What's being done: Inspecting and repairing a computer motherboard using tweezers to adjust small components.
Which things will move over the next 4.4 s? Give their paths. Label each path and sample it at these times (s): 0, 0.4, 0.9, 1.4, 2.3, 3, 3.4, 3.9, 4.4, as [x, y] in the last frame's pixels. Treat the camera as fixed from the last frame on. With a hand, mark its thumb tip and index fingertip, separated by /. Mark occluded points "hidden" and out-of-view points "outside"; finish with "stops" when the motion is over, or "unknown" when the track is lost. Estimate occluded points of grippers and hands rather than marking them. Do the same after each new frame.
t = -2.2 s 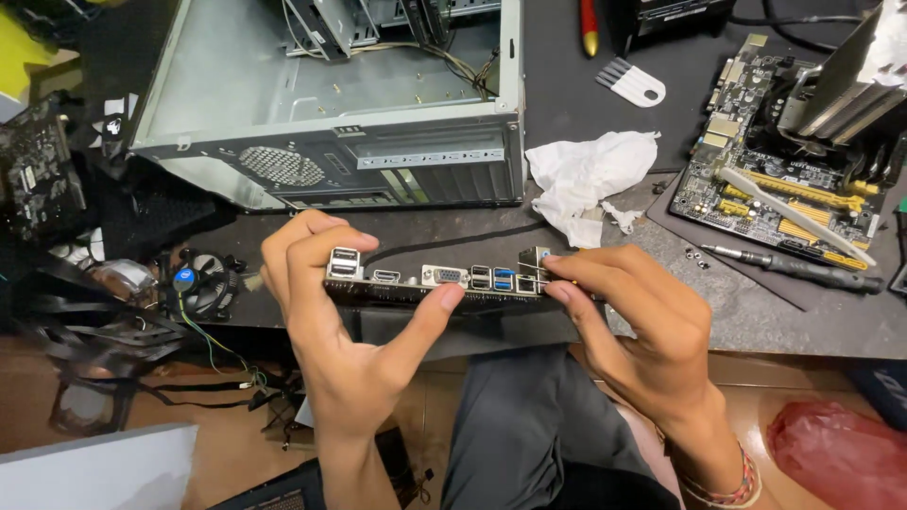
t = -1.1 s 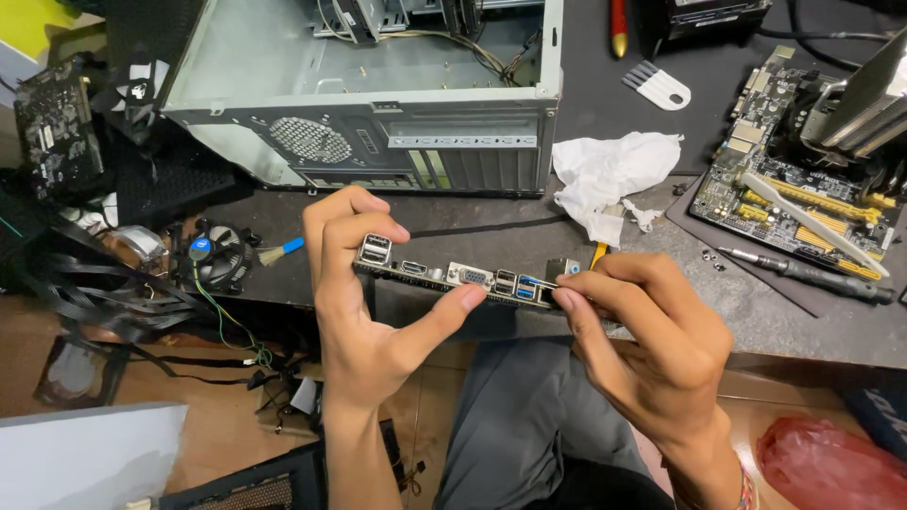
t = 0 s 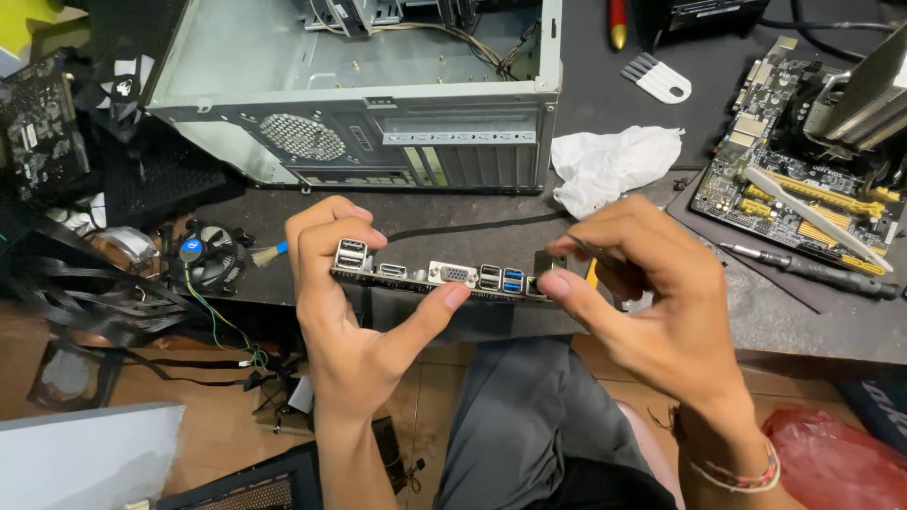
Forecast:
black motherboard with blue USB ports: [462, 278] [467, 287] [470, 290] [468, 289] [455, 292] [467, 319] [468, 326] stops
metal tweezers: [582, 264] [598, 260] [593, 250] [584, 250] [616, 218] [581, 323] [572, 332] stops
left hand: [457, 283]/[374, 246] [462, 298]/[379, 251] [465, 300]/[383, 253] [460, 299]/[378, 253] [443, 311]/[364, 265] [493, 360]/[400, 320] [499, 366]/[404, 332] stops
right hand: [550, 270]/[555, 258] [521, 278]/[520, 281] [518, 284]/[529, 295] [513, 283]/[527, 295] [625, 222]/[576, 248] [589, 322]/[592, 314] [584, 340]/[586, 322] [592, 340]/[593, 322] [587, 336]/[594, 329]

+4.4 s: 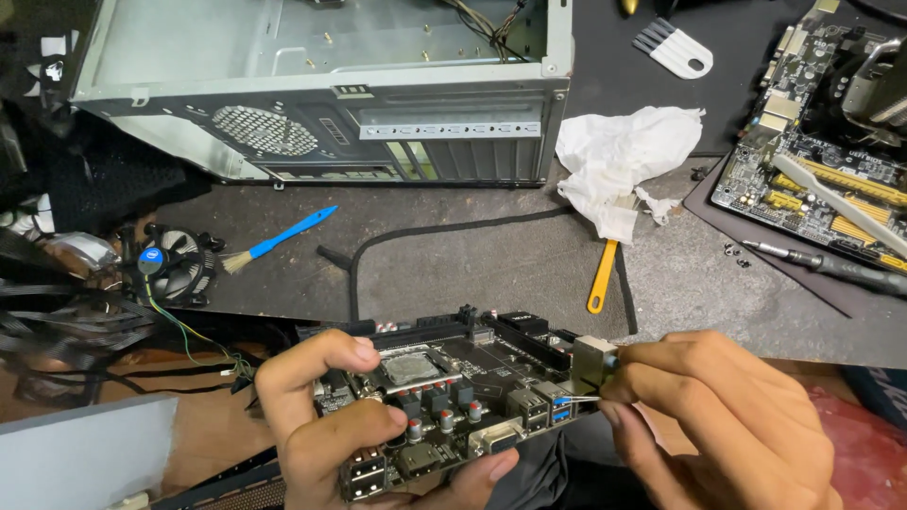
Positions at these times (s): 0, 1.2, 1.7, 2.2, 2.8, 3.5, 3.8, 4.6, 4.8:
black motherboard with blue USB ports: [468, 394] [455, 386] [454, 381] [455, 379] [450, 378] [448, 366] [447, 363] [655, 350] [759, 359]
metal tweezers: [592, 399] [627, 388] [625, 384] [593, 378] [579, 373] [584, 342] [603, 300] [859, 335] [850, 357]
small blue plastic USB insert: [563, 402] [602, 392] [601, 391] [566, 385] [544, 381] hidden hidden [773, 327] [776, 327]
left hand: [507, 440]/[383, 418] [434, 411]/[386, 411] [477, 423]/[364, 397] [492, 427]/[366, 396] [488, 425]/[360, 389] [484, 412]/[364, 378] [476, 398]/[356, 373] [688, 421]/[570, 392] [794, 439]/[680, 394]
right hand: [609, 400]/[616, 386] [637, 377]/[646, 399] [634, 377]/[647, 403] [608, 373]/[619, 381] [599, 365]/[603, 370] [592, 335]/[600, 337] [609, 297]/[612, 301] [824, 330]/[817, 321] [809, 360]/[791, 324]

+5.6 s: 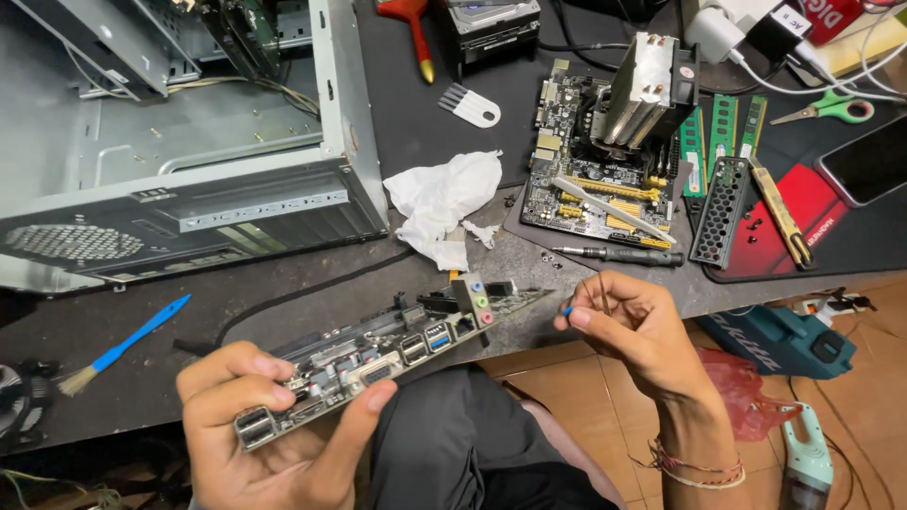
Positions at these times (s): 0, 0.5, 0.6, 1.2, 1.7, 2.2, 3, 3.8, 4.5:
black motherboard with blue USB ports: [385, 347] [302, 375] [293, 378] [291, 378] [310, 379] [308, 382] [307, 384] [326, 358] [334, 342]
metal tweezers: [604, 297] [519, 331] [507, 332] [486, 350] [451, 376] [427, 382] [427, 373] [415, 327] [431, 292]
small blue plastic USB insert: [567, 310] [474, 362] [461, 369] [435, 384] [396, 367] [377, 373] [382, 369] [383, 339] [399, 307]
left hand: [390, 380]/[283, 404] [292, 400]/[208, 438] [279, 404]/[201, 430] [304, 406]/[246, 419] [347, 397]/[293, 415] [355, 410]/[314, 425] [354, 410]/[313, 425] [369, 380]/[309, 416] [389, 351]/[314, 385]
right hand: [571, 312]/[577, 318] [476, 379]/[492, 363] [461, 384]/[483, 366] [437, 394]/[442, 377] [410, 374]/[408, 371] [386, 382]/[383, 364] [402, 379]/[405, 363] [413, 328]/[401, 329] [421, 292]/[410, 297]

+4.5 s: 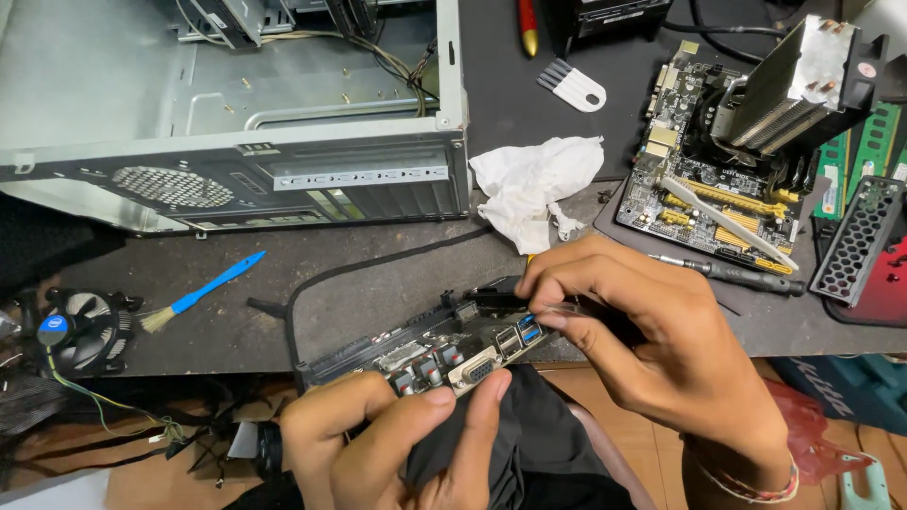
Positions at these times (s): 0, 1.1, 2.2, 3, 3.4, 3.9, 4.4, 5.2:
metal tweezers: [567, 310] [578, 307] [585, 285] [591, 282] [587, 279] [591, 284] [592, 291] [582, 293]
left hand: [500, 366]/[431, 401] [505, 360]/[436, 380] [490, 356]/[421, 368] [496, 354]/[425, 370] [493, 355]/[420, 368] stops
right hand: [555, 308]/[539, 312] [559, 309]/[547, 312] [539, 296]/[531, 301] [533, 298]/[536, 308] [528, 293]/[532, 307] [532, 296]/[535, 306] [532, 304]/[534, 314] [534, 304]/[529, 302]

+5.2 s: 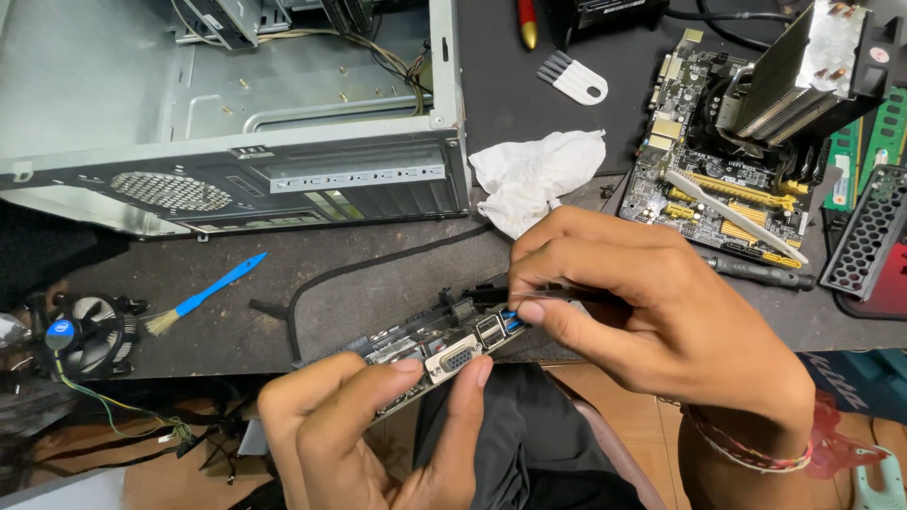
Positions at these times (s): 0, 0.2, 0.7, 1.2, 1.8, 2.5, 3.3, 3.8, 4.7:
black motherboard with blue USB ports: [434, 343] [435, 342] [434, 342] [435, 342] [438, 344] [439, 345] [430, 346] [423, 349] [433, 281]
metal tweezers: [574, 295] [572, 296] [571, 294] [571, 296] [568, 307] [565, 318] [560, 323] [551, 308] [543, 187]
small blue plastic USB insert: [509, 315] [509, 314] [508, 310] [508, 312] [513, 315] [510, 316] [503, 317] [484, 316] [465, 242]
left hand: [482, 356]/[406, 369] [481, 354]/[407, 366] [480, 353]/[406, 366] [482, 354]/[409, 367] [484, 352]/[413, 368] [486, 357]/[413, 369] [475, 362]/[400, 370] [455, 360]/[401, 369] [431, 283]/[423, 276]
right hand: [524, 307]/[520, 304] [523, 307]/[524, 305] [525, 300]/[525, 301] [523, 311]/[533, 312] [543, 303]/[538, 312] [538, 318]/[537, 316] [537, 321]/[532, 320] [514, 320]/[504, 306] [475, 229]/[469, 232]

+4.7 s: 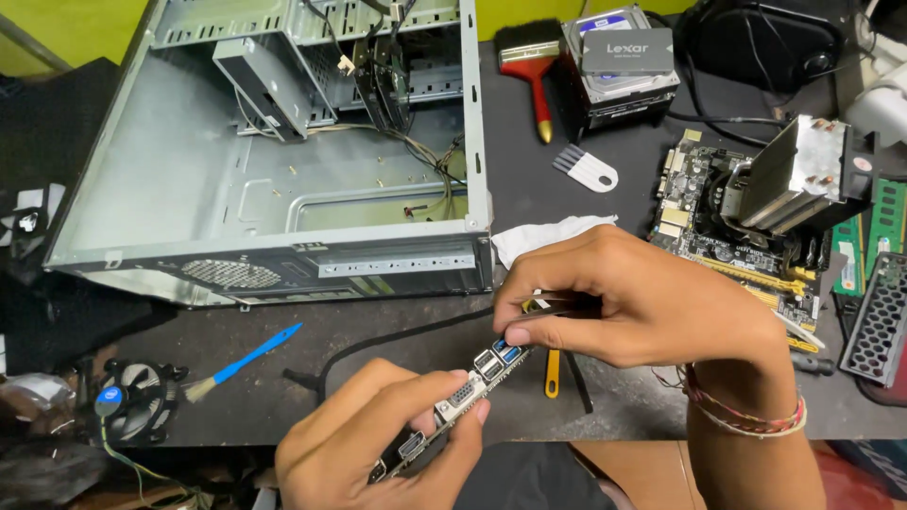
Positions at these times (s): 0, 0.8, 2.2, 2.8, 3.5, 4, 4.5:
black motherboard with blue USB ports: [475, 382] [561, 261] [570, 227] [558, 210] [546, 214] [543, 224] [549, 219]
metal tweezers: [567, 302] [698, 179] [658, 257] [669, 191] [681, 285] [664, 287] [662, 290]
small blue plastic USB insert: [500, 346] [581, 234] [558, 237] [550, 213] [541, 213] stops
left hand: [471, 383]/[467, 380] [554, 276]/[542, 261] [550, 283]/[560, 233] [539, 251]/[547, 214] [522, 251]/[535, 212] [519, 261]/[530, 218] [526, 256]/[537, 217]
right hand: [510, 338]/[503, 335] [637, 192]/[635, 190] [634, 264]/[630, 257] [657, 209]/[656, 200] [667, 291]/[672, 269] [654, 305]/[669, 285] [650, 295]/[669, 283]

